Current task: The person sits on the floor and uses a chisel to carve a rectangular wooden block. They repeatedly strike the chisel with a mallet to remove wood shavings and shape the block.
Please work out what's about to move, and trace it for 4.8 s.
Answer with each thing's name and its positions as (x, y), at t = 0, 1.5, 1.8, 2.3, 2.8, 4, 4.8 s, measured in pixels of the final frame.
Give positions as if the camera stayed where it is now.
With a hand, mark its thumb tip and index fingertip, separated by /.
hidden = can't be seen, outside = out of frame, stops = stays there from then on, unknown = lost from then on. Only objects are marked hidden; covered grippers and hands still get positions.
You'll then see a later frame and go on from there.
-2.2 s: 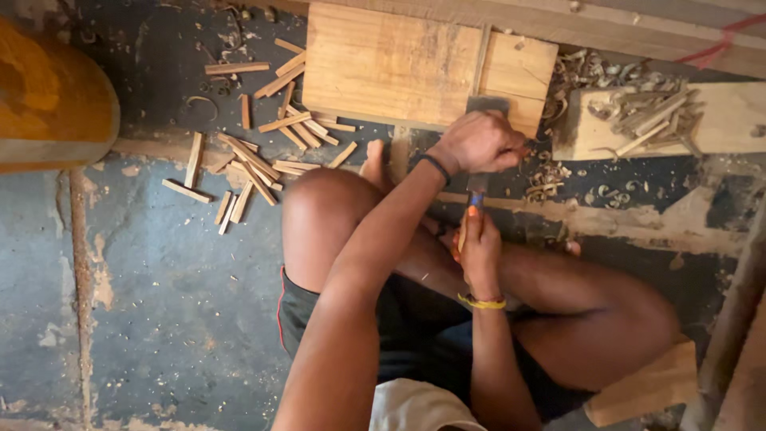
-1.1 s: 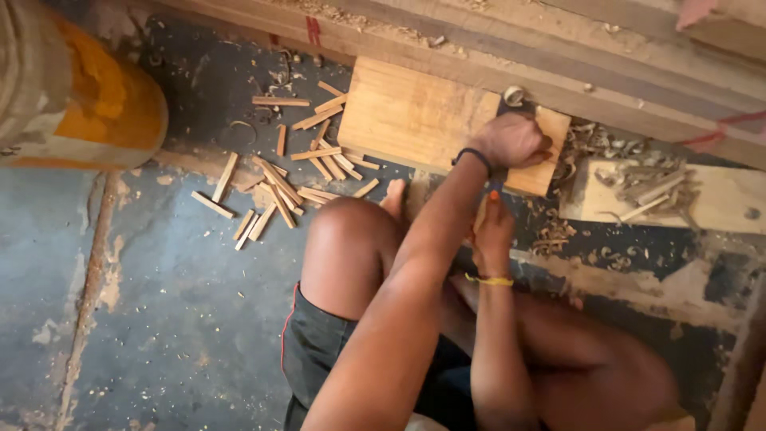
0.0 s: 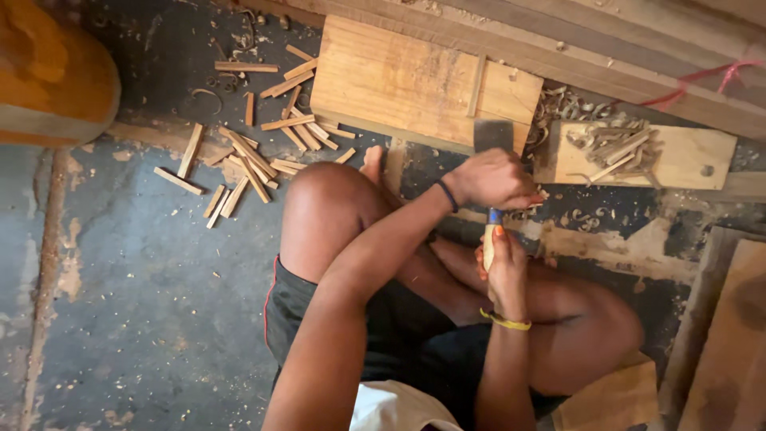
wide-blade chisel with wooden handle: (494, 195) (478, 188) (473, 178) (470, 165) (481, 140) (489, 184) (472, 177)
left hand: (536, 203)/(519, 196) (521, 187)/(492, 180) (506, 181)/(497, 178) (504, 171)/(499, 170) (514, 144)/(493, 143) (536, 182)/(516, 178) (519, 157)/(508, 157)
right hand: (501, 228)/(485, 241) (476, 220)/(466, 235) (467, 210)/(456, 228) (464, 199)/(452, 216) (475, 174)/(461, 190) (494, 217)/(478, 229) (466, 209)/(456, 222)

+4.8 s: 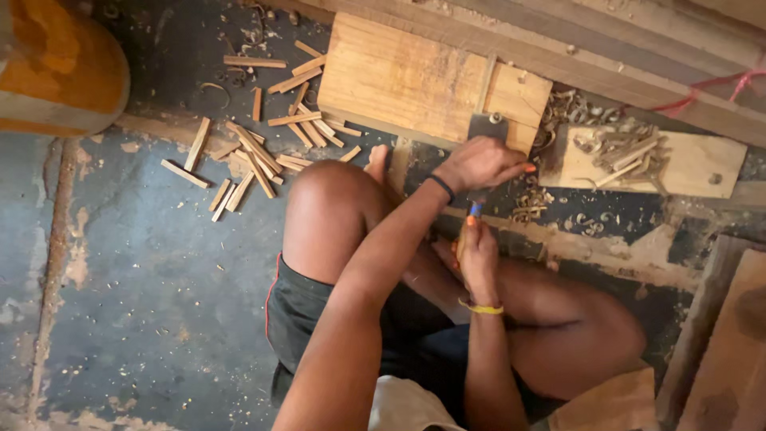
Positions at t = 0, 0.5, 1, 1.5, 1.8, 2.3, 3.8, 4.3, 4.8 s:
wide-blade chisel with wooden handle: (480, 187) (480, 175) (482, 162) (497, 132) (496, 128) (516, 145) (528, 199) (499, 196) (492, 194)
thin wooden strip: (486, 84) (486, 84) (486, 84) (486, 84) (486, 84) (486, 84) (503, 79) (491, 80) (491, 80)
left hand: (529, 169)/(517, 168) (529, 158)/(515, 158) (533, 145)/(514, 152) (550, 117)/(531, 117) (546, 114)/(542, 114) (531, 132)/(526, 110) (532, 150)/(531, 89) (546, 203)/(523, 191) (540, 192)/(517, 184)
right hand: (472, 219)/(461, 231) (470, 206)/(460, 223) (474, 194)/(462, 210) (487, 165)/(472, 178) (486, 159)/(471, 176) (524, 171)/(497, 182) (523, 228)/(506, 231) (505, 229)/(485, 238) (497, 226)/(482, 236)

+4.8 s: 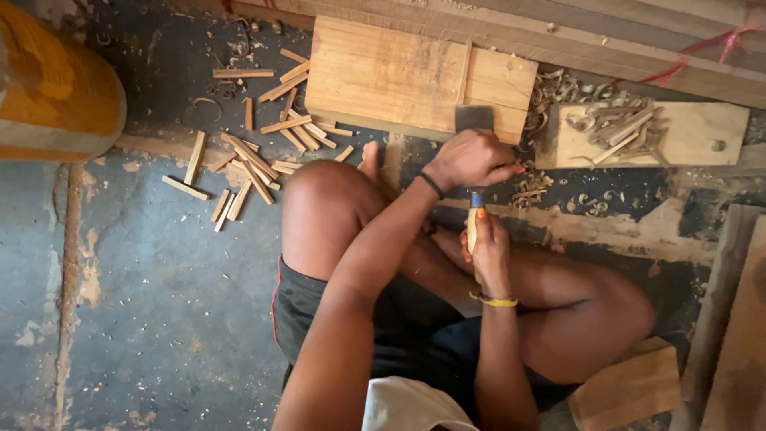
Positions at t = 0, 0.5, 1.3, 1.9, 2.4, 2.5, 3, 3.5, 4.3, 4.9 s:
wide-blade chisel with wooden handle: (475, 180) (472, 177) (467, 161) (477, 118) (478, 120) (503, 118) (486, 181) (484, 178) (477, 174) (469, 173)
left hand: (519, 173)/(498, 167) (511, 167)/(497, 164) (506, 151)/(486, 151) (513, 108)/(499, 109) (528, 115)/(519, 110) (552, 120)/(536, 116) (523, 180)/(517, 175) (522, 175)/(508, 172) (517, 165)/(499, 163) (514, 146)/(496, 155)
right hand: (484, 212)/(470, 223) (472, 208)/(459, 225) (464, 192)/(452, 211) (467, 144)/(450, 163) (492, 147)/(466, 162) (512, 153)/(484, 165) (497, 210)/(483, 225) (492, 207)/(480, 224) (485, 203)/(474, 221) (465, 202)/(457, 221)

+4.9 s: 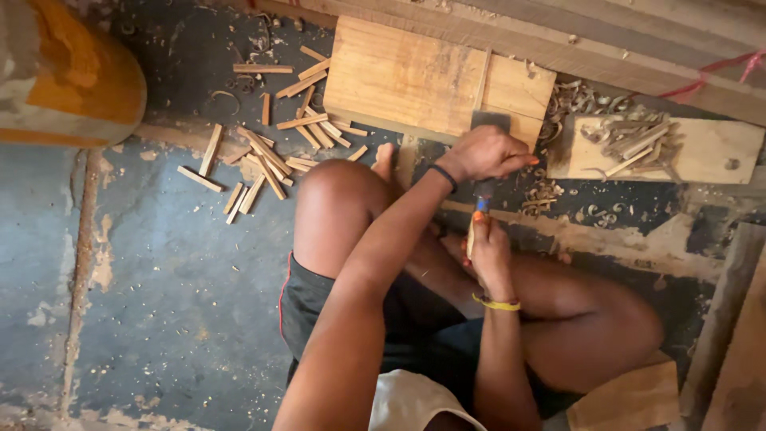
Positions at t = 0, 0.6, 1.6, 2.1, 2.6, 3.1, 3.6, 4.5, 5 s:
wide-blade chisel with wooden handle: (485, 184) (482, 163) (489, 114) (547, 155) (521, 178) (521, 177) (516, 187) (492, 180) (484, 174)
thin wooden strip: (483, 80) (483, 80) (488, 69) (491, 62) (495, 78) (493, 80) (483, 71) stops
left hand: (534, 161)/(514, 167) (529, 141)/(514, 142) (541, 90)/(520, 95) (495, 108)/(497, 74) (485, 115)/(491, 90) (484, 113)/(481, 93) (527, 141)/(524, 88) (540, 170)/(513, 166) (529, 160)/(524, 159)
right hand: (479, 213)/(468, 231) (474, 192)/(463, 210) (484, 144)/(472, 160) (539, 182)/(516, 194) (514, 205)/(501, 217) (513, 205)/(501, 218) (517, 217)/(500, 229) (503, 213)/(485, 223) (485, 205)/(471, 219)

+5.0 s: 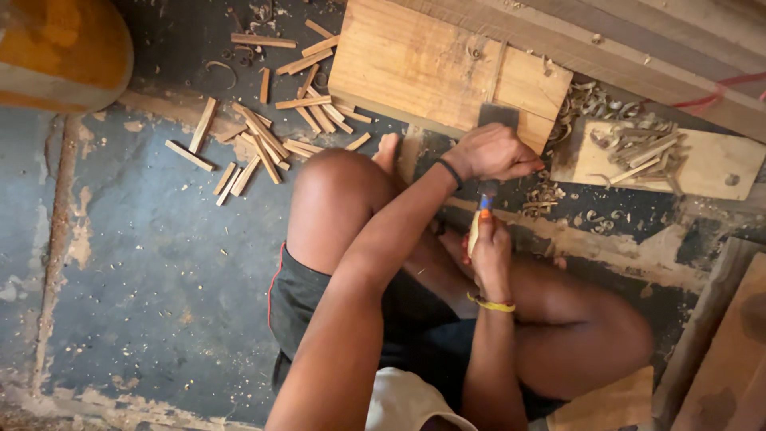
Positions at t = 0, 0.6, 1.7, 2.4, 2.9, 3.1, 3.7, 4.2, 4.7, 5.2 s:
wide-blade chisel with wooden handle: (490, 180) (494, 141) (517, 129) (513, 188) (504, 184) (502, 185) (493, 183) (491, 175) (491, 163) (494, 154)
left hand: (537, 169)/(531, 168) (548, 128)/(522, 128) (571, 141)/(555, 133) (560, 189)/(537, 176) (558, 181)/(531, 170) (557, 176)/(528, 166) (552, 173)/(519, 168) (546, 166)/(516, 161) (548, 155)/(519, 150) (553, 152)/(524, 146)
right hand: (487, 211)/(472, 224) (490, 174)/(474, 191) (522, 159)/(496, 174) (520, 219)/(500, 232) (513, 214)/(496, 231) (511, 214)/(496, 231) (490, 209)/(475, 226) (485, 201)/(471, 215) (486, 195)/(471, 208) (487, 186)/(473, 201)

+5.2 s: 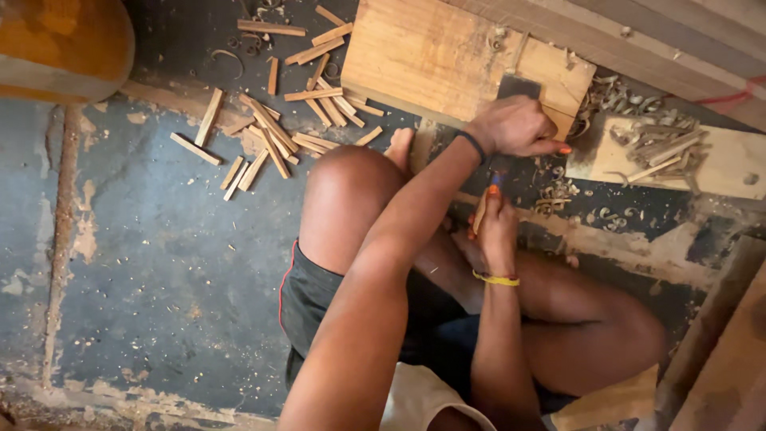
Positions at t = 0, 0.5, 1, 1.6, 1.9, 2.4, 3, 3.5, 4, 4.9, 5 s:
wide-blade chisel with wooden handle: (503, 153) (505, 124) (512, 115) (544, 174) (532, 187) (528, 187) (526, 183) (541, 186) (537, 189) (513, 182) (512, 181)
thin wooden strip: (517, 55) hidden hidden (511, 71) (519, 73) (522, 83) (515, 77) (534, 80) (532, 69) stops
left hand: (566, 154)/(535, 146) (568, 120)/(533, 112) (574, 109)/(546, 98) (507, 102)/(509, 65) (503, 109)/(503, 84) (505, 108)/(510, 85) (490, 109)/(490, 89) (520, 115)/(518, 75) (578, 202)/(596, 158) (565, 174)/(545, 167) (562, 172)/(544, 165)
right hand: (494, 187)/(479, 201) (496, 161)/(480, 180) (506, 148)/(488, 163) (539, 202)/(515, 212) (520, 212)/(507, 225) (514, 211)/(503, 223) (506, 208)/(499, 221) (535, 217)/(518, 222) (536, 224)/(513, 228) (511, 217)/(495, 227) (509, 217)/(491, 225)

